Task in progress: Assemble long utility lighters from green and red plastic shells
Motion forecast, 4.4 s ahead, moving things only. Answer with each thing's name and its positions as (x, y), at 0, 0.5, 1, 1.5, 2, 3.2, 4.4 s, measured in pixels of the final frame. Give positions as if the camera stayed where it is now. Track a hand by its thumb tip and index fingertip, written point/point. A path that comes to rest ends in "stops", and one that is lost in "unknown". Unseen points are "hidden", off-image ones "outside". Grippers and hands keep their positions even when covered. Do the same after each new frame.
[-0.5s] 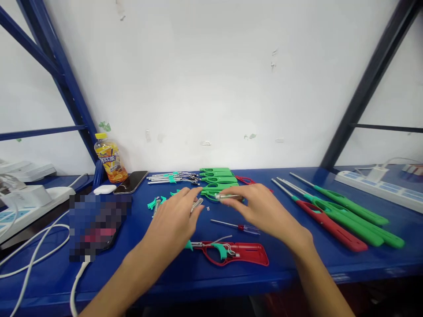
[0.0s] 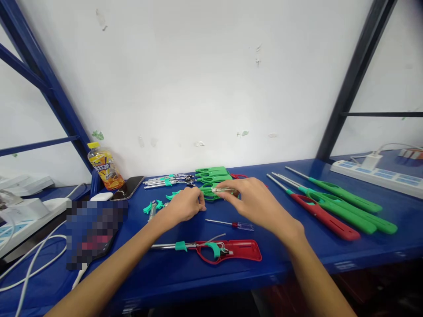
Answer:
clear fuel tank: (225, 190) (223, 192) (211, 201) (206, 206) (207, 207) (222, 199) (239, 230)
tiny white valve piece: (199, 207) (195, 205) (189, 203) (193, 209) (193, 211) hidden hidden
left hand: (207, 209)/(204, 202) (195, 200)/(195, 206) (188, 206)/(191, 209) (196, 205)/(196, 205) (195, 205)/(193, 197) (211, 220)/(214, 217) (219, 233)/(226, 242)
right hand: (219, 191)/(214, 191) (216, 193)/(211, 194) (205, 205)/(197, 206) (202, 212)/(192, 211) (203, 212)/(191, 210) (215, 207)/(211, 207) (236, 235)/(234, 237)

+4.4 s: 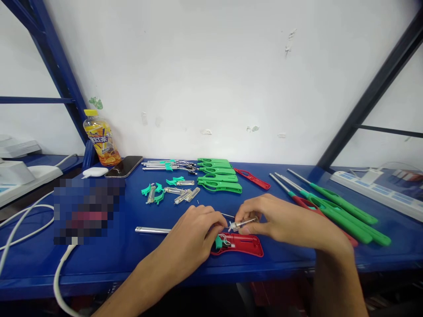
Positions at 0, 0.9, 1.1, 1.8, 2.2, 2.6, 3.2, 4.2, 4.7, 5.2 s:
clear fuel tank: (243, 224) (240, 225) (242, 225) (240, 226) (241, 226) (240, 228) (245, 224) (242, 238) (239, 240) (241, 243)
left hand: (222, 224)/(227, 233) (220, 223)/(225, 235) (223, 223)/(225, 235) (223, 221)/(225, 235) (222, 221)/(224, 232) (222, 222)/(224, 235) (218, 221)/(226, 225) (223, 242)/(226, 249) (220, 238)/(227, 242) (217, 241)/(233, 247)
right hand: (240, 229)/(236, 230) (237, 229)/(238, 235) (240, 229)/(241, 231) (240, 230)/(246, 231) (241, 230)/(247, 231) (241, 235)/(246, 233) (240, 231)/(243, 231) (246, 241)/(245, 243) (242, 239)/(239, 243) (244, 243)/(233, 240)

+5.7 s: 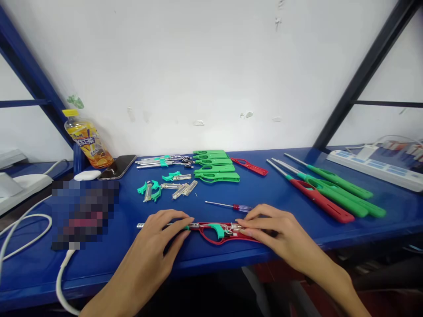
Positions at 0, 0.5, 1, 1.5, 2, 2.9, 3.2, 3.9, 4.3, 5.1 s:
red plastic shell half: (250, 166) (250, 166) (250, 166) (263, 164) (252, 198) (228, 232) (226, 232) (233, 218) (232, 217) (230, 210)
left hand: (187, 228)/(197, 220) (188, 227)/(201, 227) (187, 230)/(198, 222) (188, 233)/(196, 218) (185, 232)/(191, 211) (186, 241)/(200, 220) (186, 241)/(199, 223) (184, 234)/(193, 213) (186, 237)/(200, 227) (191, 246)/(207, 226)
right hand: (245, 230)/(234, 226) (244, 229)/(234, 225) (258, 183)/(252, 182) (278, 172)/(276, 171) (259, 210)/(260, 210) (237, 240)/(228, 222) (235, 240)/(226, 220) (246, 226)/(236, 212) (240, 226)/(233, 212) (233, 217)/(234, 232)

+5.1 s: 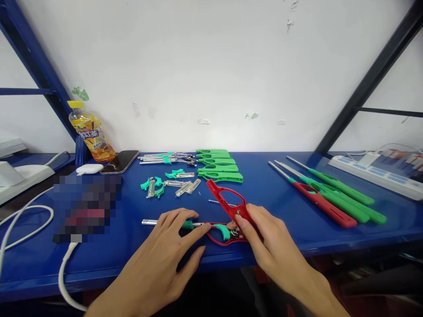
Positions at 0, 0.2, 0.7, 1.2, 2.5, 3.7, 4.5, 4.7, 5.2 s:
red plastic shell half: (237, 210) (235, 212) (228, 221) (255, 205) (233, 233) (233, 234) (232, 233) (232, 234) (235, 237)
left hand: (195, 244)/(212, 224) (195, 243)/(213, 225) (196, 244)/(214, 224) (196, 246)/(215, 227) (191, 234)/(207, 219) (188, 234)/(210, 228) (188, 226)/(193, 225) (194, 224)/(199, 228) (192, 230)/(204, 220)
right hand: (240, 216)/(239, 231) (238, 218)/(240, 234) (236, 227)/(230, 233) (260, 216)/(248, 214) (244, 241)/(230, 221) (241, 221)/(261, 244) (241, 222)/(260, 243) (240, 222)/(260, 242) (222, 249)/(235, 231)

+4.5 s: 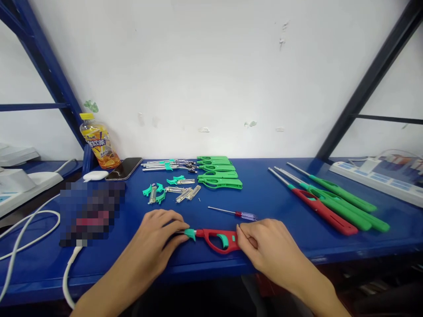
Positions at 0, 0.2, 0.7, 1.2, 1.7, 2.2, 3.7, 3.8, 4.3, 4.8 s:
red lighter body with metal nozzle: (217, 240) (217, 241) (218, 243) (220, 248) (220, 247) (211, 234) (203, 230) stops
red plastic shell half: (230, 240) (230, 241) (233, 244) (235, 248) (235, 247) (226, 235) (220, 234) stops
small screwdriver with red and purple handle: (235, 213) (235, 213) (235, 213) (235, 213) (235, 213) (235, 213) (236, 210) (237, 197) (212, 175) (210, 177)
left hand: (188, 232)/(192, 231) (193, 230)/(198, 234) (191, 236)/(202, 226) (182, 241)/(206, 235) (200, 243)/(211, 229) (199, 239)/(201, 240) (196, 242)/(205, 222) stops
right hand: (240, 229)/(258, 251) (238, 229)/(258, 249) (221, 256)/(233, 239) (222, 265)/(234, 253) (221, 261)/(234, 249) (240, 228)/(233, 231) (251, 207)/(245, 207) (249, 189)/(246, 189) (215, 155)/(215, 163) (212, 161)/(212, 167)

